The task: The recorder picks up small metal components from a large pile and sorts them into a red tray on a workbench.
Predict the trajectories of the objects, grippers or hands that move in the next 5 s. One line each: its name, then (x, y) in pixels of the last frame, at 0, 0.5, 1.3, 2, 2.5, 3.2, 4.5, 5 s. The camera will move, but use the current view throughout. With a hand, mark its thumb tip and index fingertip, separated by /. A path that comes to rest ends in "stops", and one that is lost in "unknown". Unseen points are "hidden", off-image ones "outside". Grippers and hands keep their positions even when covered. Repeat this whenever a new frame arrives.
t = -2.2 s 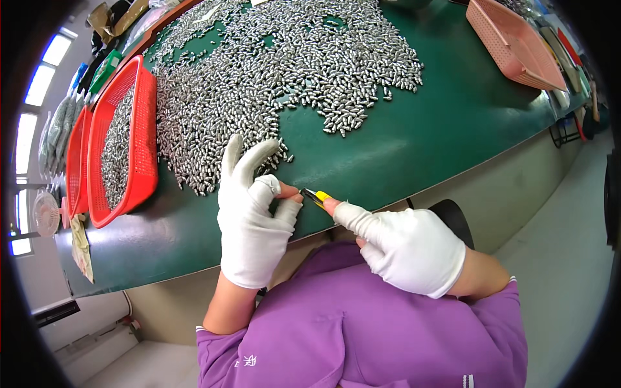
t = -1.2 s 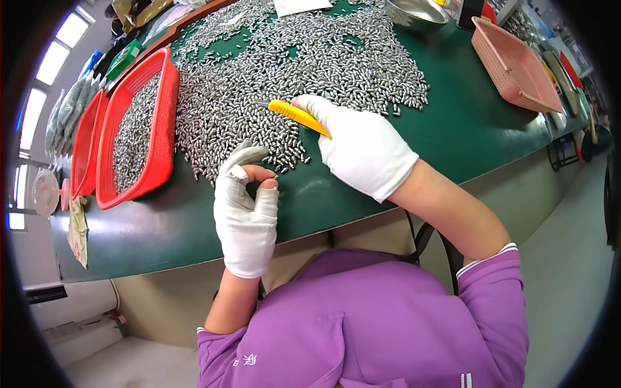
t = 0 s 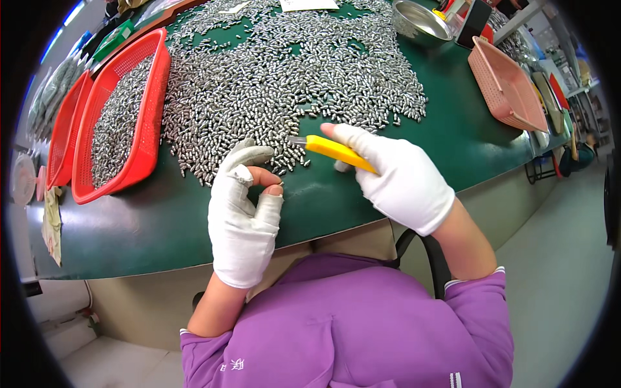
yellow utility knife: (338, 152) (351, 140) (377, 162) (313, 206) (388, 157) (539, 199) (471, 108) (471, 108)
small silver metal component: (281, 183) (282, 184) (281, 182) (205, 183) (198, 178) (194, 177) hidden hidden
left hand: (274, 191)/(274, 185) (275, 193)/(273, 186) (275, 191)/(272, 178) (200, 189)/(199, 177) (193, 185)/(192, 176) (191, 186)/(191, 173) (259, 94)/(258, 88) (254, 110)/(269, 104)
right hand: (366, 161)/(331, 125) (366, 160)/(347, 119) (379, 181)/(367, 144) (296, 245)/(281, 214) (372, 165)/(355, 152) (543, 192)/(540, 180) (379, 95)/(377, 86) (320, 121)/(320, 113)

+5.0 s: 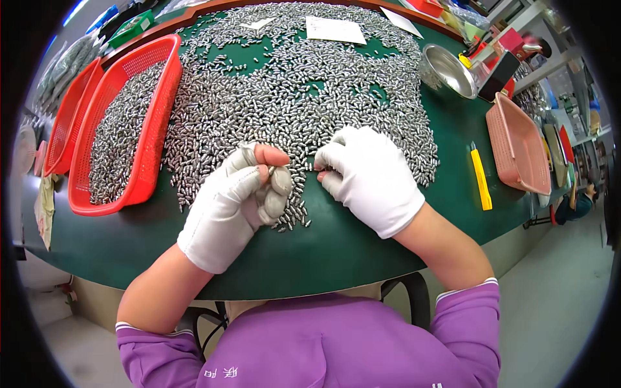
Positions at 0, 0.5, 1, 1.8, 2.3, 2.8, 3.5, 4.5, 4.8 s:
handful of small silver metal components: (264, 190) (280, 199) (283, 195) (287, 193) (281, 195) (286, 201) (281, 194) stops
left hand: (262, 168)/(279, 160) (288, 186)/(293, 175) (292, 183)/(300, 174) (292, 184)/(296, 181) (286, 179)/(294, 178) (300, 185)/(303, 190) (289, 184)/(296, 175) stops
right hand: (327, 175)/(328, 167) (339, 177)/(336, 172) (321, 181)/(322, 171) (332, 160)/(333, 151) (321, 168)/(325, 159) (321, 171)/(321, 160) (321, 171)/(322, 157) (334, 162)/(337, 157) (332, 161)/(333, 153)

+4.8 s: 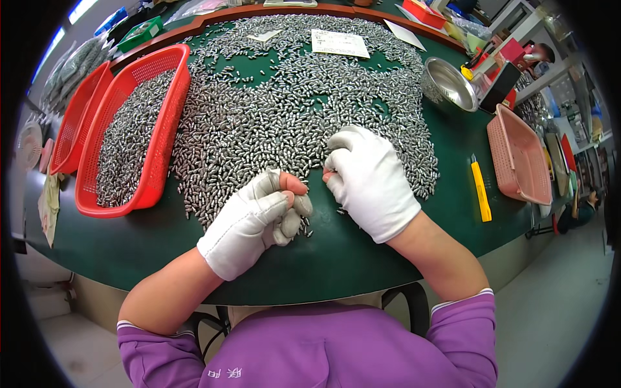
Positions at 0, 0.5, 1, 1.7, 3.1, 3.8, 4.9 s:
left hand: (290, 194)/(300, 188) (300, 199)/(304, 198) (290, 197)/(301, 187) (303, 198)/(307, 205) (281, 185)/(292, 189) (292, 194)/(301, 195) (293, 199)/(303, 193)
right hand: (335, 174)/(336, 166) (315, 198)/(315, 189) (342, 187)/(347, 179) (316, 200)/(316, 187) (353, 186)/(357, 180) (329, 214)/(333, 199) (340, 199)/(341, 190)

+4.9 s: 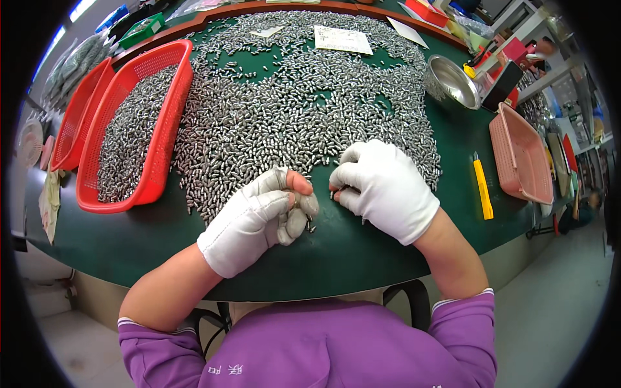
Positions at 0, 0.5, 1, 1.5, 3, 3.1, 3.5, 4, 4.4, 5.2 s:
handful of small silver metal components: (289, 207) (285, 203) (296, 213) (294, 205) (280, 201) (280, 202) (271, 187) hidden hidden hidden
small silver metal component: hidden hidden hidden hidden hidden hidden (334, 159) (333, 146) (326, 212) (314, 252)
left hand: (295, 195)/(305, 189) (290, 190)/(299, 185) (309, 199)/(309, 201) (299, 190)/(300, 189) (281, 188)/(289, 178) (280, 190)/(290, 178) (278, 178)/(284, 163) (128, 105)/(121, 89) (325, 220)/(329, 208) (303, 256)/(303, 255)
right hand: (342, 195)/(343, 185) (331, 201)/(332, 194) (318, 212)/(321, 196) (324, 193)/(326, 179) (340, 181)/(339, 171) (340, 183)/(340, 173) (340, 159)/(344, 156) (338, 149)/(341, 145) (330, 218)/(331, 206) (490, 191)/(495, 188)

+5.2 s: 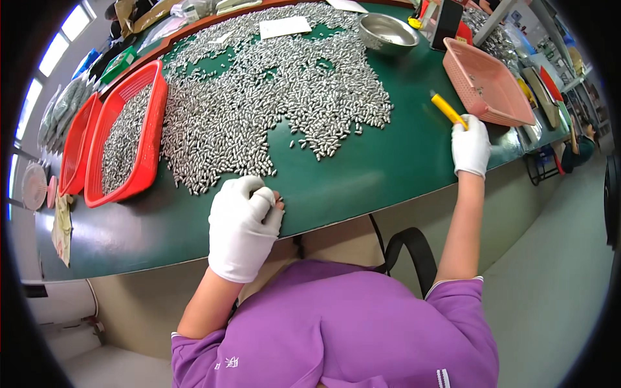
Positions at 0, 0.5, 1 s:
yellow utility knife: (452, 113) (336, 219) (304, 217)
right hand: (459, 121)/(464, 118) (352, 246)/(342, 206) (339, 248)/(315, 216)

